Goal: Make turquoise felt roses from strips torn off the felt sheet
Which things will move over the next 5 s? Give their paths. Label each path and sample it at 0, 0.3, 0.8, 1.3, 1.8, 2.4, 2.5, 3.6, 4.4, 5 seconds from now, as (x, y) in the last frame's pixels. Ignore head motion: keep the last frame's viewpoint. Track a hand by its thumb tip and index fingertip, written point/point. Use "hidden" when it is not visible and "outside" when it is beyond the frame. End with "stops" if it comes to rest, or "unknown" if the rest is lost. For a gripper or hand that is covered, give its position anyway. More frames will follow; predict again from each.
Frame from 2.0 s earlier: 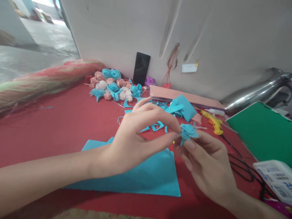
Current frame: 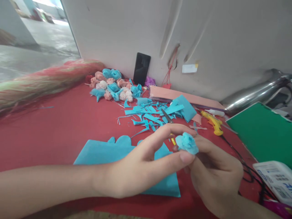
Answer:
turquoise felt rose on a wire stem: (188, 144) (186, 143) (184, 139) (182, 137) (198, 141) (205, 167) (205, 168) (169, 153) (157, 173) (161, 180)
left hand: (192, 154)/(198, 137) (191, 153)/(199, 137) (183, 143)/(200, 137) (183, 140)/(201, 137) (185, 139)/(192, 135) (195, 163)/(192, 165) (197, 158)/(195, 167) (177, 137)/(181, 146) (169, 162)/(161, 173) (172, 166)/(163, 176)
right hand: (177, 149)/(179, 152) (178, 149)/(179, 152) (175, 145)/(177, 149) (174, 144)/(174, 147) (184, 145)/(187, 146) (201, 157)/(190, 157) (206, 159)/(192, 157) (185, 151)/(171, 153) (164, 179)/(166, 185) (164, 185)/(169, 191)

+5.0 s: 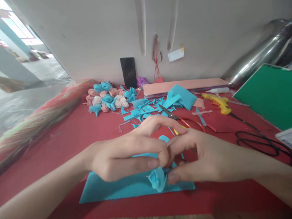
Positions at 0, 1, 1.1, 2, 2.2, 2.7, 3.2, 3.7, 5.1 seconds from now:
turquoise felt rose on a wire stem: (158, 179) (157, 180) (157, 181) (168, 133) (171, 138) (168, 140) (162, 142) (155, 146) (163, 140)
left hand: (163, 165)/(159, 175) (163, 174)/(157, 174) (162, 173)/(157, 174) (169, 150)/(181, 115) (171, 147)/(180, 115) (168, 149)/(178, 118) (157, 147)/(183, 124) (154, 154)/(184, 132) unknown
right hand: (164, 184)/(169, 189) (165, 184)/(168, 184) (165, 181)/(167, 182) (168, 138)/(167, 144) (174, 142)/(171, 148) (176, 138)/(167, 147) (174, 142)/(163, 148) (173, 148)/(161, 153) (166, 152)/(175, 162)

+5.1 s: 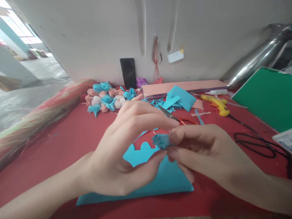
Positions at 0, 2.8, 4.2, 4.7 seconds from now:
turquoise felt rose on a wire stem: (162, 141) (166, 145) (152, 150) (151, 150)
right hand: (165, 153)/(174, 164) (177, 148)/(178, 161) (170, 154)/(163, 154) (173, 155)/(174, 166)

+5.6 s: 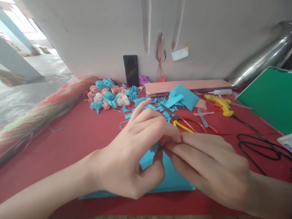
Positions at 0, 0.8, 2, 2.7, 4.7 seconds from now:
turquoise felt rose on a wire stem: (155, 147) (156, 139) (168, 126) (166, 128) (166, 132)
left hand: (151, 155)/(178, 148) (158, 142)/(172, 132) (164, 130)/(175, 112) (160, 129)/(177, 112) (160, 124)/(143, 140)
right hand: (175, 147)/(171, 161) (172, 142)/(165, 148) (170, 135)/(176, 158) (165, 141)/(172, 157) (163, 138)/(171, 151)

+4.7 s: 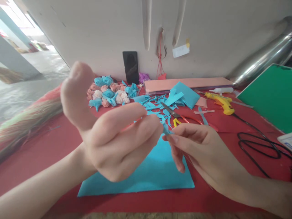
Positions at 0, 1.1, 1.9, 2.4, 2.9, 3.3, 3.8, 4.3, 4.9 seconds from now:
turquoise felt rose on a wire stem: (166, 130) (167, 128) (166, 132) (167, 124) (180, 122) (177, 124) (175, 124) (175, 121) (174, 118)
right hand: (163, 136)/(171, 149) (163, 139)/(172, 147) (163, 147)/(172, 150) (168, 138)/(173, 145) (170, 135)/(172, 138) (169, 136)/(169, 135) (170, 136)/(170, 134) (168, 134)/(175, 147) (172, 131)/(173, 138)

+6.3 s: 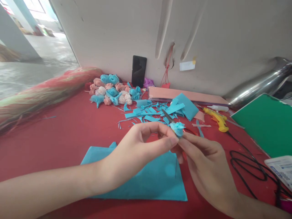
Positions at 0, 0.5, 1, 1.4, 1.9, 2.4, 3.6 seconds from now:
turquoise felt rose on a wire stem: (177, 129) (177, 129) (176, 131) (177, 129) (175, 132) (178, 135) (180, 136)
left hand: (180, 136)/(180, 147) (182, 135)/(178, 146) (181, 140)/(172, 146) (174, 127)/(164, 133) (174, 128)/(161, 134) (177, 135)/(163, 137) (181, 142)/(171, 145)
right hand: (173, 141)/(172, 147) (174, 141)/(174, 147) (174, 143)/(173, 143) (178, 137)/(175, 151) (176, 142)/(180, 162) (173, 146)/(172, 157) (174, 147)/(170, 159)

